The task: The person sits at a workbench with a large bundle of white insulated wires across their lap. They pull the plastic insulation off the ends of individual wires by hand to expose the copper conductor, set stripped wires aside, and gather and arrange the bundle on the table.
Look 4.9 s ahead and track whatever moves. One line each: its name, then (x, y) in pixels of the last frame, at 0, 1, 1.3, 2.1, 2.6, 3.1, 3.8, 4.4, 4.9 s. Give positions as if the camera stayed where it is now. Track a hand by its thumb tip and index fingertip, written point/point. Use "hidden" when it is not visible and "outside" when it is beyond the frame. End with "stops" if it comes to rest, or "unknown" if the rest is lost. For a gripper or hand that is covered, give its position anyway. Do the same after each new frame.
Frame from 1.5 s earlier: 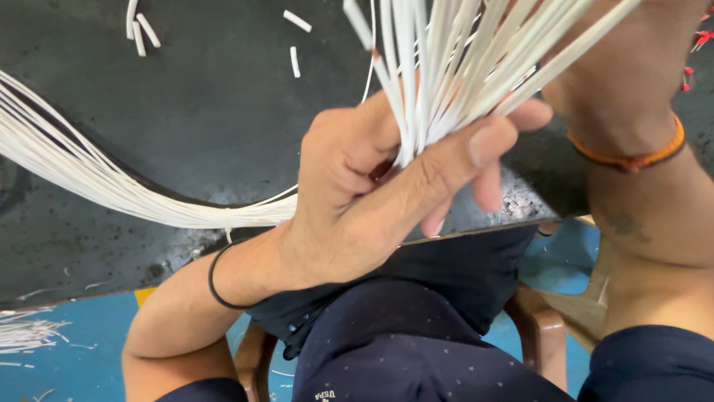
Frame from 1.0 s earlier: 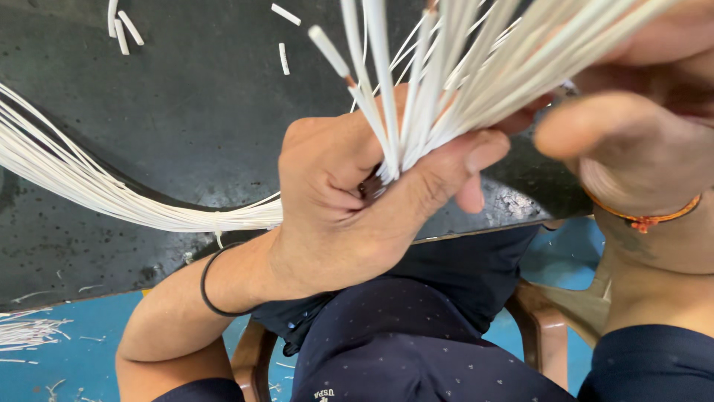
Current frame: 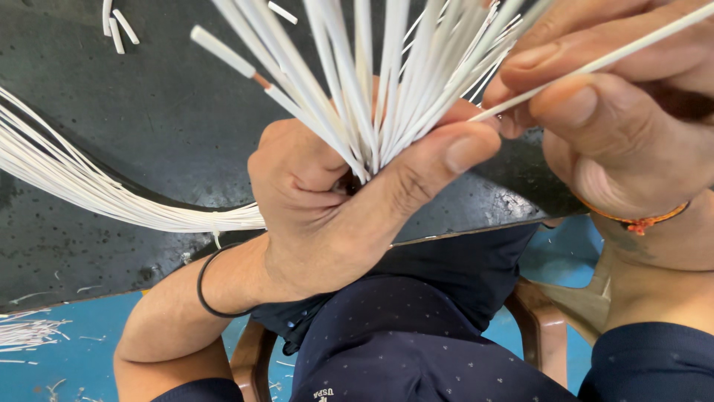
bundle of white insulated wires: (368, 145) (326, 148) (332, 154) (330, 158) (359, 173) (362, 170) (374, 178) (372, 176) (374, 171)
short white sleeve: hidden (613, 118) (669, 107) (652, 104) (497, 119) hidden hidden hidden (703, 144)
left hand: (466, 155)/(457, 128) (415, 127)/(424, 129) (424, 137)/(426, 135) (427, 140)/(426, 140) (457, 180)/(454, 166) (459, 176)/(456, 156) (465, 195)/(455, 153) (464, 182)/(461, 159) (465, 181)/(462, 155)
right hand: (575, 112)/(552, 74) (660, 128)/(626, 101) (664, 130)/(624, 103) (613, 134)/(586, 105) (502, 141)/(500, 106) (475, 116)/(484, 83) (680, 71)/(646, 89) outside/(681, 104) (702, 108)/(659, 120)

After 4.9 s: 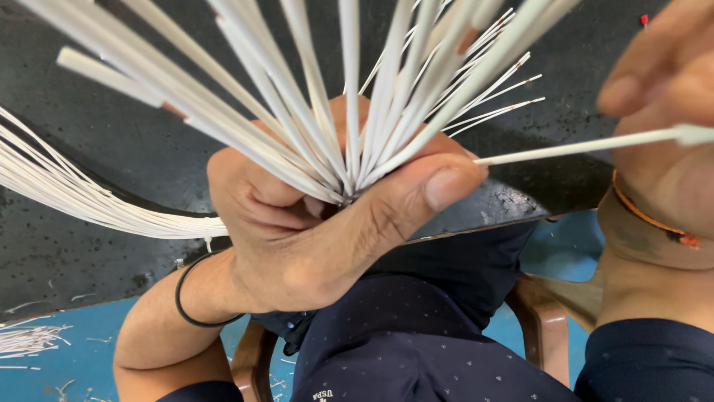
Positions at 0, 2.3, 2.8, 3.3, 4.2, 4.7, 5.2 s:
bundle of white insulated wires: (350, 173) (456, 105) (563, 180) (467, 165) (344, 157) (322, 158) (326, 167)
short white sleeve: (264, 27) (264, 27) (264, 27) (264, 30) (396, 55) (590, 91) (596, 102)
left hand: (444, 181)/(441, 155) (491, 178)/(518, 133) (538, 215)/(587, 144) (502, 193)/(529, 156) (423, 151)/(450, 131) (407, 145)/(431, 126) (409, 143)/(434, 128)
right hand: (692, 97)/(649, 110) (569, 6)/(541, 13) (328, 17)/(334, 10) (276, 33)/(278, 20) (567, 14)/(545, 36) (601, 108)/(577, 66) (603, 140)/(606, 55)

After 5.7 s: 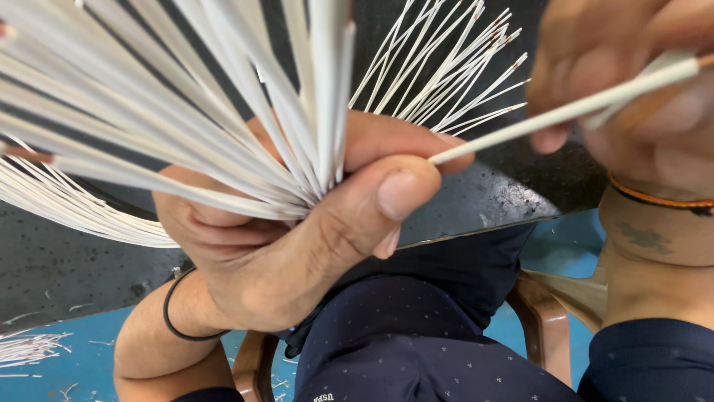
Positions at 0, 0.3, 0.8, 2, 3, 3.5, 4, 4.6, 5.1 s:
bundle of white insulated wires: (303, 184) (332, 191) (343, 197) (353, 198) (220, 164) (350, 202) (351, 153) (392, 145) (352, 146)
short white sleeve: (636, 89) (679, 93) outside (673, 141) hidden hidden hidden hidden hidden
left hand: (403, 167)/(424, 150) (420, 189)/(429, 165) (432, 204)/(439, 172) (442, 203)/(451, 179) (319, 158)/(347, 132) (421, 233)/(434, 163) (400, 167)/(464, 135) (462, 167)/(486, 122) (442, 150)/(461, 122)
right hand: (662, 129)/(633, 69) outside outside/(694, 93) (681, 139)/(644, 147) (678, 141)/(650, 127) unknown

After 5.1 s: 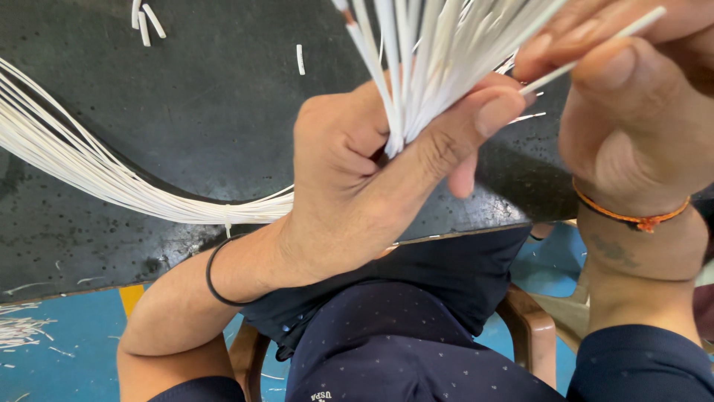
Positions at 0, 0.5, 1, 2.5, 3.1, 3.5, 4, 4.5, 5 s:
bundle of white insulated wires: (411, 117) (297, 119) (321, 128) (358, 143) (400, 154) (400, 155) (406, 151) (408, 148) (294, 164)
short white sleeve: (299, 59) hidden hidden (617, 54) outside outside outside (605, 97) hidden
left hand: (495, 119)/(506, 102) (386, 90)/(401, 100) (407, 96)/(412, 97) (445, 131)/(445, 130) (470, 169)/(468, 131) (469, 171)/(468, 134) (479, 164)/(477, 125) (486, 157)/(487, 146) (385, 138)/(417, 130)

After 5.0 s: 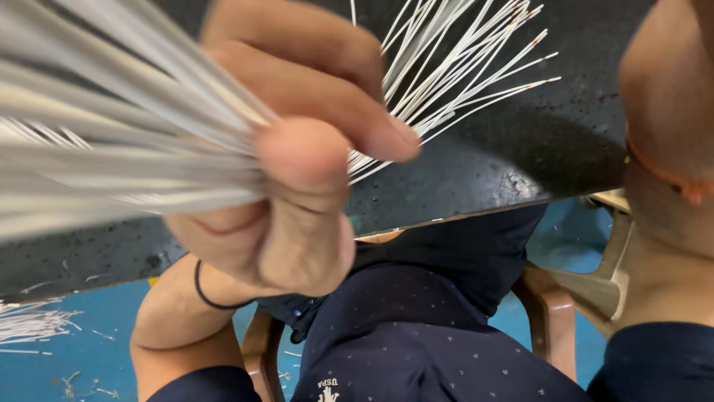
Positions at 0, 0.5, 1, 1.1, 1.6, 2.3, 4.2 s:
bundle of white insulated wires: (229, 162) (463, 119) (469, 77) (460, 71) (463, 87) (427, 93) (556, 86)
left hand: (325, 126)/(380, 111) (478, 169)/(504, 134) (472, 118)/(520, 84) (486, 112)/(525, 75) (504, 127)/(528, 52) (508, 130)/(508, 70) (557, 103)/(570, 60)
right hand: (666, 45)/(634, 1) outside outside outside (616, 58)/(619, 25) (614, 74)/(605, 45) (244, 38)/(246, 23)

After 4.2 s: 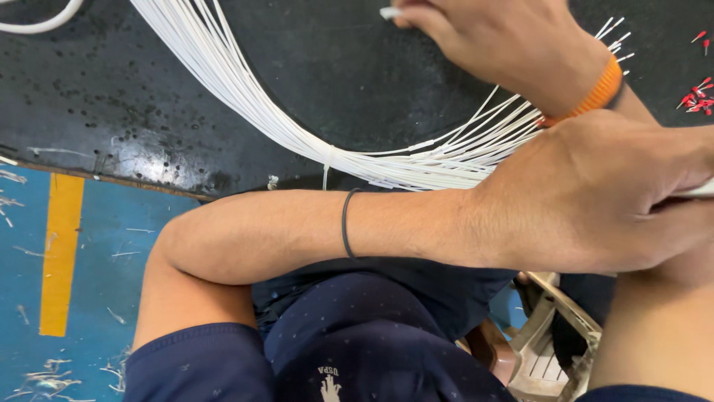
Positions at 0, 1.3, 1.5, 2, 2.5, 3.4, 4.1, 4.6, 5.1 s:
bundle of white insulated wires: (694, 191) (575, 117) (582, 123) (580, 150) (582, 153) (588, 156) (637, 115) (592, 162) (631, 152)
short white sleeve: (390, 12) (677, 176) (669, 179) outside outside outside (709, 178) hidden hidden
left hand: (694, 204)/(711, 178) (641, 127)/(621, 129) (658, 130)/(632, 136) (629, 176)/(626, 162) (621, 183)/(621, 170) (637, 189)/(636, 168) (702, 139)/(661, 161) (674, 171)/(641, 187) (661, 180)/(676, 189)
right hand: (416, 28)/(419, 16) (644, 196)/(708, 148) (638, 195)/(691, 157) outside outside outside outside outside outside

